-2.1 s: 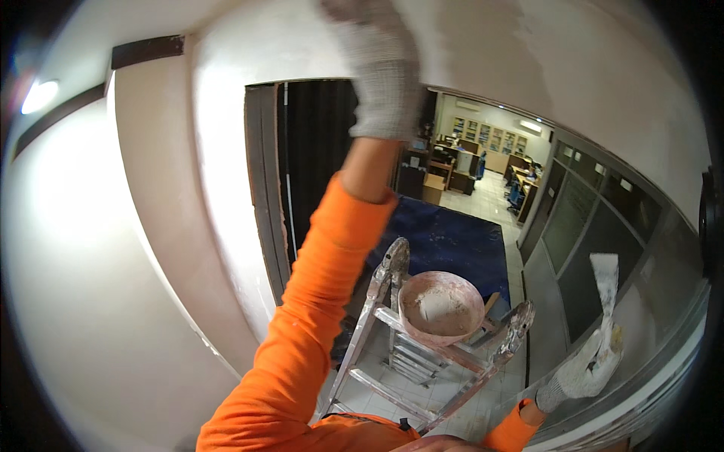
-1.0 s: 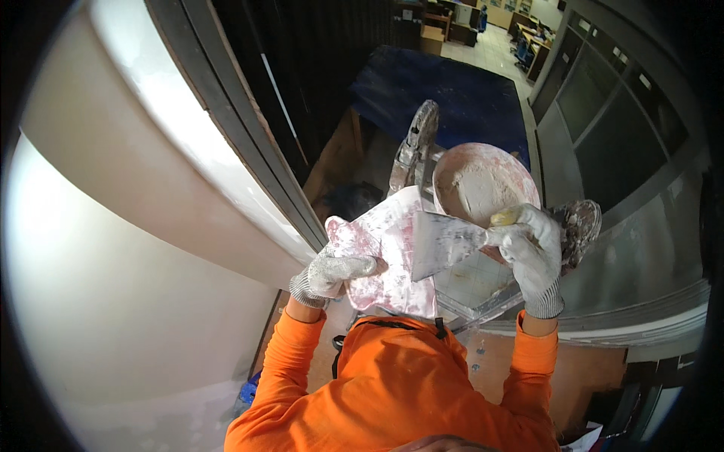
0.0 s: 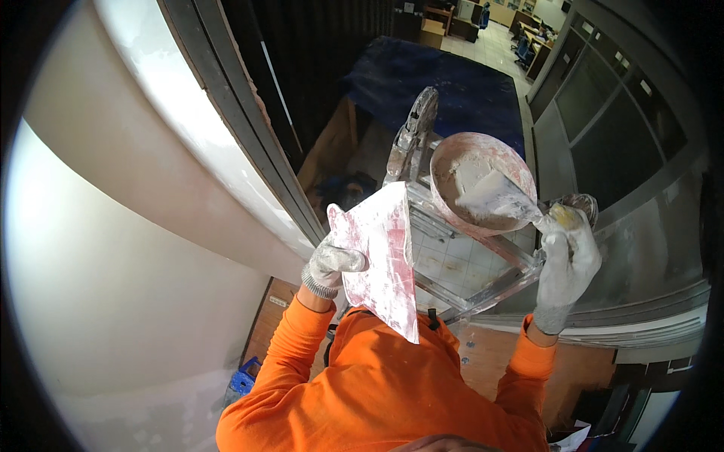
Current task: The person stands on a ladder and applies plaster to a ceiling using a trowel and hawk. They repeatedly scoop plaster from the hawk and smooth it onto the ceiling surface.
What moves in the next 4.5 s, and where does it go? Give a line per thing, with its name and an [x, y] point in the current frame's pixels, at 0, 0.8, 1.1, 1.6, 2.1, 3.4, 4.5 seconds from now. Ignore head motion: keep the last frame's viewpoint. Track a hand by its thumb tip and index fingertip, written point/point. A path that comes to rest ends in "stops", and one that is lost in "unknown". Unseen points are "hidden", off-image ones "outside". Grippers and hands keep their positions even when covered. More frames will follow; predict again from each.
wide pink plastic plaster spreader: [379, 254] [351, 241] [336, 196] [340, 196] [330, 202] [368, 256] [108, 158]
metal putty knife with yellowish handle: [511, 203] [475, 200] [430, 240] [410, 227] [412, 228] [401, 220] hidden
left hand: [354, 267]/[376, 211] [326, 260]/[326, 204] [338, 231]/[331, 211] [349, 227]/[358, 220] [344, 240]/[338, 228] [391, 258]/[390, 241] [105, 180]/[95, 156]
right hand: [550, 229]/[552, 215] [506, 242]/[511, 230] [473, 270]/[478, 264] [451, 265]/[451, 264] [462, 265]/[457, 245] [426, 262]/[442, 235] unknown

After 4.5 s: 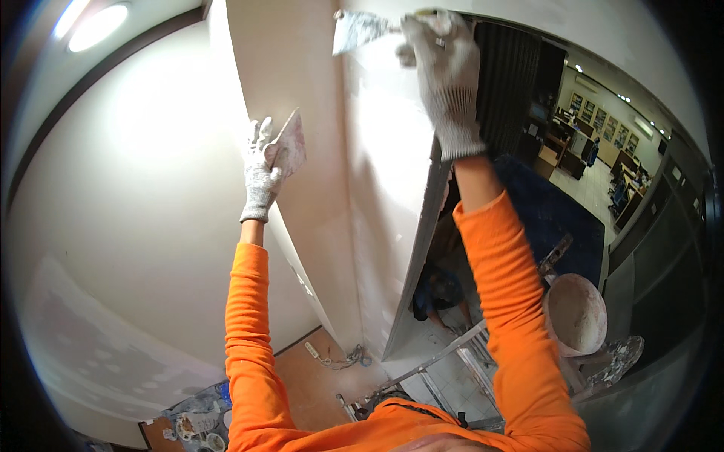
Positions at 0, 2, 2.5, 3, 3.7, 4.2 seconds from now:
wide pink plastic plaster spreader: [290, 145] [294, 145] [293, 144] [297, 146] [290, 150] [319, 152]
metal putty knife with yellowish handle: [371, 29] hidden hidden hidden [455, 300] [594, 386]
left hand: [274, 160]/[278, 133] [287, 151]/[289, 140] [286, 152]/[287, 138] [290, 151]/[292, 137] [278, 149]/[273, 131] [329, 149]/[314, 144]

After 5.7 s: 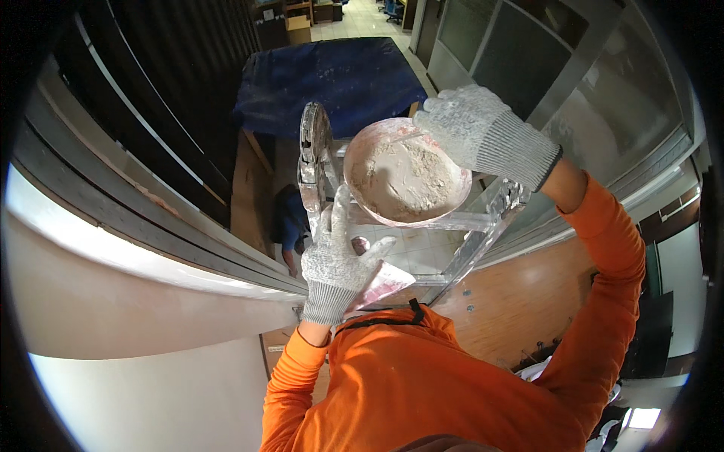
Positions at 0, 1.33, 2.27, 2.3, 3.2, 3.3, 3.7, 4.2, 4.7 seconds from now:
wide pink plastic plaster spreader: [381, 279] [392, 256] [391, 261] [391, 263] [300, 299] [301, 295] [404, 263] [426, 246] [421, 232]
metal putty knife with yellowish handle: [417, 112] [434, 190] [406, 147] [408, 141] [481, 179] [482, 178] [449, 200] [457, 205] [457, 206]
left hand: [385, 242]/[343, 192] [400, 234]/[351, 188] [396, 239]/[342, 195] [396, 242]/[340, 198] [276, 311]/[278, 302] [275, 308]/[277, 298] [352, 253]/[368, 231] [378, 233]/[396, 205] [377, 216]/[403, 186]
right hand: [442, 139]/[431, 122] [468, 204]/[459, 191] [446, 131]/[454, 117] [447, 127]/[459, 116] [506, 207]/[492, 206] [504, 205]/[487, 201] [471, 225]/[476, 208] [471, 223]/[476, 206] [475, 230]/[481, 214]

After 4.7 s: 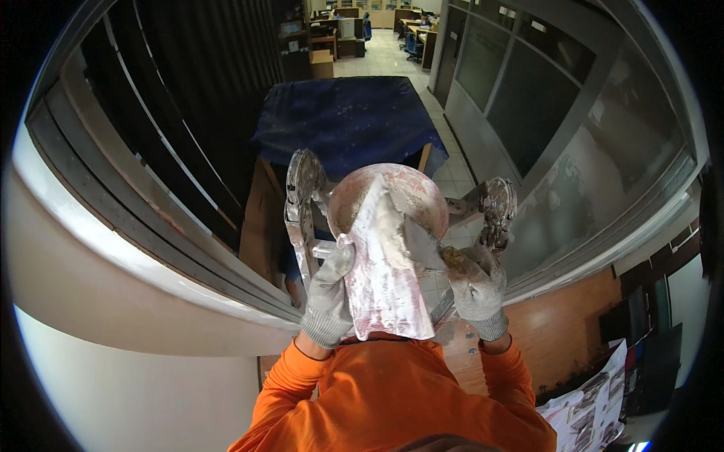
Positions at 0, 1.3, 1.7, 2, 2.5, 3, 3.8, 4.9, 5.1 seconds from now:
wide pink plastic plaster spreader: [382, 271] [400, 253] [390, 255] [406, 256] [370, 244] [365, 220] [444, 201] hidden hidden
metal putty knife with yellowish handle: [430, 249] [440, 246] [446, 209] [435, 244] [422, 201] [430, 249] hidden [366, 218] [366, 218]
left hand: [341, 254]/[370, 229] [361, 244]/[383, 221] [353, 258]/[373, 232] [366, 254]/[387, 231] [333, 246]/[344, 215] [326, 240]/[337, 205] [387, 245]/[403, 218] [311, 208]/[297, 183] [322, 202]/[309, 176]
right hand: [447, 271]/[452, 256] [423, 272]/[427, 247] [448, 246]/[464, 215] [416, 261]/[427, 238] [443, 237]/[454, 218] [408, 296]/[425, 254] [419, 259]/[437, 212] unknown

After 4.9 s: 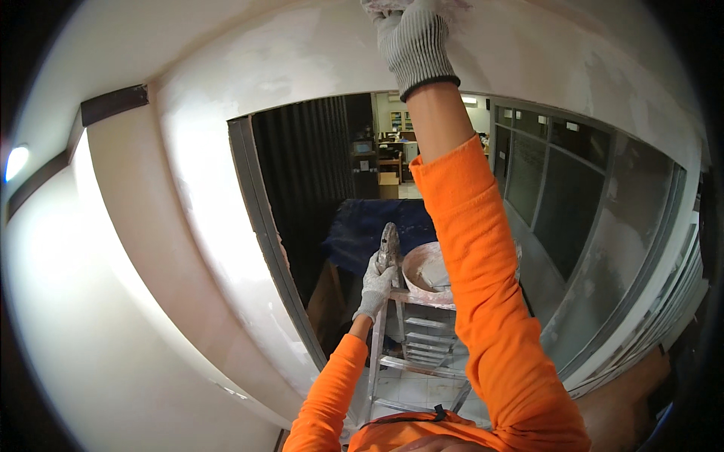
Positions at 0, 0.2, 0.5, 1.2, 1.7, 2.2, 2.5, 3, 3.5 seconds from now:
wide pink plastic plaster spreader: [416, 7] [412, 4] [406, 0] outside outside [438, 12] outside outside outside
right hand: outside outside outside outside outside [435, 3]/[414, 4] outside outside outside

